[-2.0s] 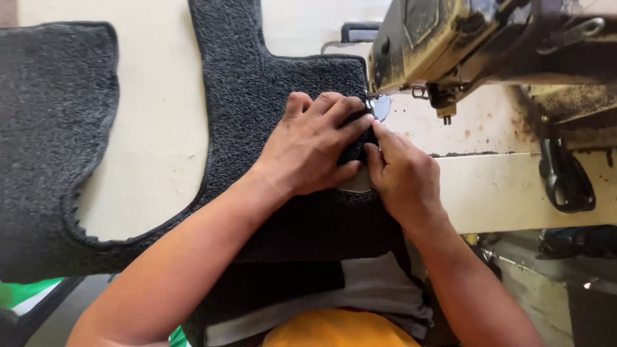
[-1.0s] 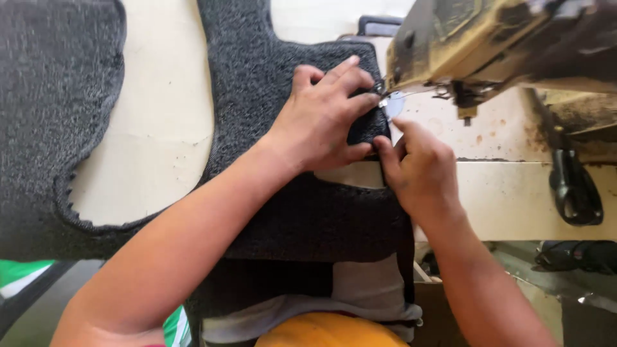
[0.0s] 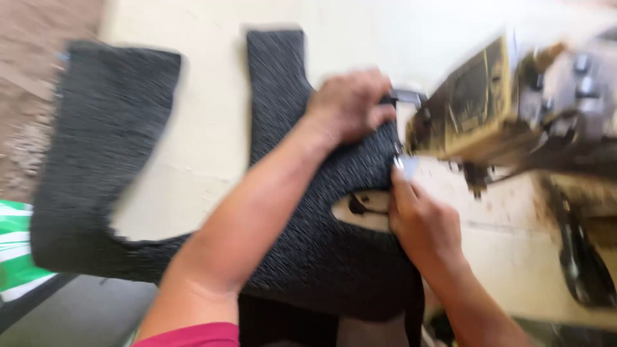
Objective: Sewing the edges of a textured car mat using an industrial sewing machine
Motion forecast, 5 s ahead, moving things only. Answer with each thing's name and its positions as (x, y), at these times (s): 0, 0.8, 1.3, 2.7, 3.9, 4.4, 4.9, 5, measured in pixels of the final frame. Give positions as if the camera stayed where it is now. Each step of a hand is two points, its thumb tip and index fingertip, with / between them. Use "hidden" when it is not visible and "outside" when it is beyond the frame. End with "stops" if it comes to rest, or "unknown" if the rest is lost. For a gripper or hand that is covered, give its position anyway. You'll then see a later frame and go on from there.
dark textured car mat: (260, 255) (238, 249) (221, 238) (225, 211) (195, 296) (249, 220) (228, 212) (223, 212)
black edge binding tape: (415, 294) outside outside outside outside outside (407, 319) (400, 318)
left hand: (396, 120)/(383, 101) (66, 277)/(62, 272) outside (146, 278)/(168, 285) (351, 238)/(352, 235) (386, 194)/(396, 174) (387, 183)/(384, 177) (384, 176)/(382, 175)
right hand: (396, 197)/(396, 168) (406, 192)/(408, 172) (359, 308)/(377, 290) (364, 323)/(362, 334) (451, 275)/(449, 261) (411, 195)/(417, 185) (409, 192)/(409, 186) (408, 192)/(409, 187)

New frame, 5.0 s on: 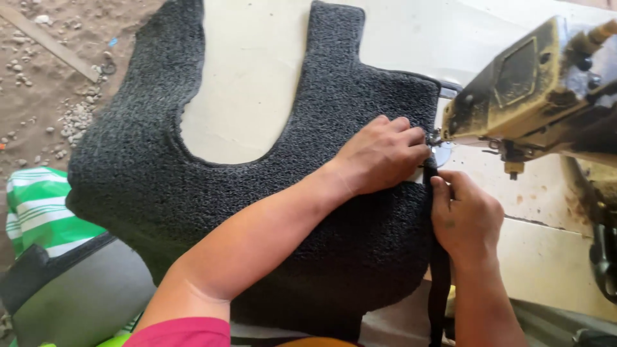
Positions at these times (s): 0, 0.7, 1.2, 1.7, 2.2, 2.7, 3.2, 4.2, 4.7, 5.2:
dark textured car mat: (260, 185) (282, 182) (281, 181) (284, 175) (286, 173) (278, 178) (281, 170) (280, 174) (307, 207) (285, 201)
black edge binding tape: (440, 265) (461, 275) (456, 273) (451, 268) (451, 257) (447, 272) (447, 262) (443, 274) (443, 258) (443, 258)
left hand: (417, 160)/(415, 159) (424, 170)/(430, 163) (429, 178)/(427, 167) (432, 173)/(429, 165) (428, 152)/(421, 150) (426, 159)/(425, 151) (426, 147)/(425, 141) (432, 154)/(431, 134) (427, 155)/(430, 130) (370, 106)/(381, 78)
right hand: (437, 180)/(439, 175) (439, 188)/(437, 178) (438, 188)/(438, 177) (430, 202)/(434, 169) (432, 188)/(435, 159) (432, 196)/(432, 166) (432, 185)/(429, 157) (433, 179)/(432, 162) unknown

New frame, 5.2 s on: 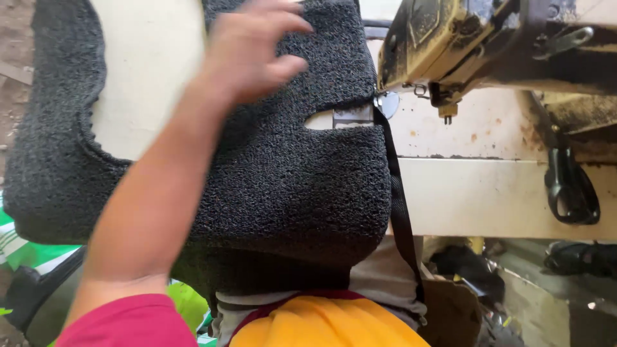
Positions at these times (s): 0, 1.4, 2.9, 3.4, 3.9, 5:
dark textured car mat: (227, 188) (358, 225) (355, 229) (354, 231) (347, 207) (346, 210)
black edge binding tape: (401, 212) (401, 212) (401, 212) (389, 110) (383, 109) (387, 118)
left hand: (297, 67)/(302, 33) (360, 138)/(360, 115) (371, 140)/(362, 107) (368, 135)/(368, 102) (361, 109)/(355, 81) (369, 105)/(352, 92)
right hand: (540, 321)/(504, 284) (477, 296)/(435, 275) unknown

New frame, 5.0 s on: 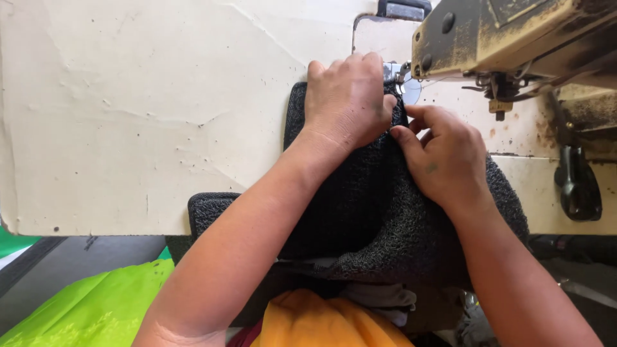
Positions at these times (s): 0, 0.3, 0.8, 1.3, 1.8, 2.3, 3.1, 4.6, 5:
dark textured car mat: (362, 212) (361, 210) (360, 210) (359, 208) (363, 200) (365, 195) (363, 216) (365, 205) (350, 218)
left hand: (391, 96)/(372, 81) (390, 89)/(373, 79) (391, 80)/(375, 65) (391, 80)/(378, 74) (387, 57)/(380, 50) (391, 55)/(380, 41) (326, 155)/(327, 122) (180, 281)/(150, 249) (248, 300)/(220, 270)
right hand: (396, 130)/(404, 111) (397, 129)/(392, 104) (398, 122)/(406, 105) (399, 132)/(390, 112) (399, 116)/(391, 102) (407, 131)/(392, 111) (404, 110)/(408, 110) (409, 115)/(406, 106) (413, 111)/(408, 105)

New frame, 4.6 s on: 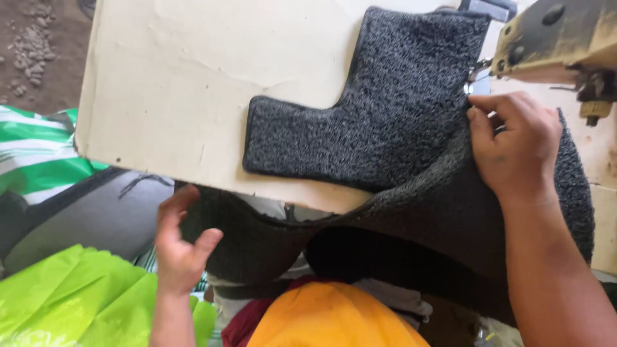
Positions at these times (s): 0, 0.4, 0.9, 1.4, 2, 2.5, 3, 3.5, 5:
dark textured car mat: (405, 198) (389, 207) (403, 200) (419, 189) (418, 183) (428, 190) (422, 184) (419, 191) (429, 184)
black edge binding tape: (468, 101) (473, 103) (485, 106) (485, 98) (488, 96) (485, 90) (478, 83) (482, 85) (497, 104)
left hand: (216, 229)/(193, 193) (269, 266)/(247, 233) (264, 182)/(242, 139) (306, 49)/outside (377, 185)/(463, 113) (403, 186)/(471, 101) (407, 171)/(466, 88) (411, 164)/(464, 90) (376, 253)/(380, 221)
right hand: (474, 113)/(473, 102) (480, 108)/(476, 101) (490, 107)/(481, 99) (476, 105)/(480, 106) (481, 110)/(482, 110) (478, 110)/(470, 104) (480, 110)/(466, 98) (480, 107)/(468, 101) (485, 112)/(486, 109)

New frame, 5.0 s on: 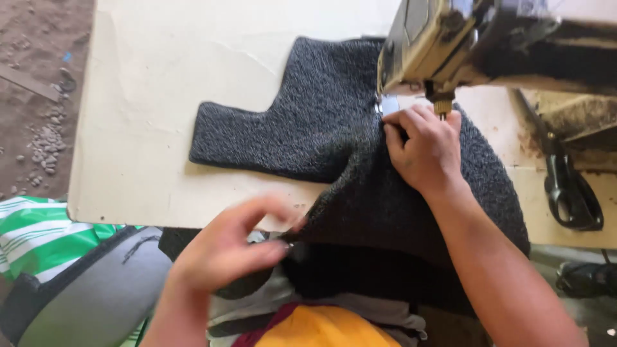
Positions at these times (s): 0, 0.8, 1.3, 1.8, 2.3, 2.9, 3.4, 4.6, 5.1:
dark textured car mat: (362, 193) (346, 203) (312, 167) (314, 172) (277, 217) (313, 218) (319, 146) (295, 192) (288, 154)
black edge binding tape: (381, 119) (392, 323) (400, 294) (386, 306) (401, 324) (422, 275) (444, 222) hidden (380, 116)
left hand: (285, 249)/(297, 226) (175, 295)/(191, 256) (141, 36)/outside (219, 252)/(183, 227) (76, 259)/(61, 250) (389, 191)/(380, 154) (389, 217)/(392, 141) (324, 130)/(344, 106) (339, 157)/(373, 114)
right hand: (387, 126)/(388, 124) (388, 128)/(384, 124) (408, 111)/(406, 99) (394, 128)/(388, 108) (409, 126)/(418, 125) (448, 279)/(447, 259) (350, 297)/(341, 243) (415, 111)/(401, 107) (390, 117)/(387, 120)

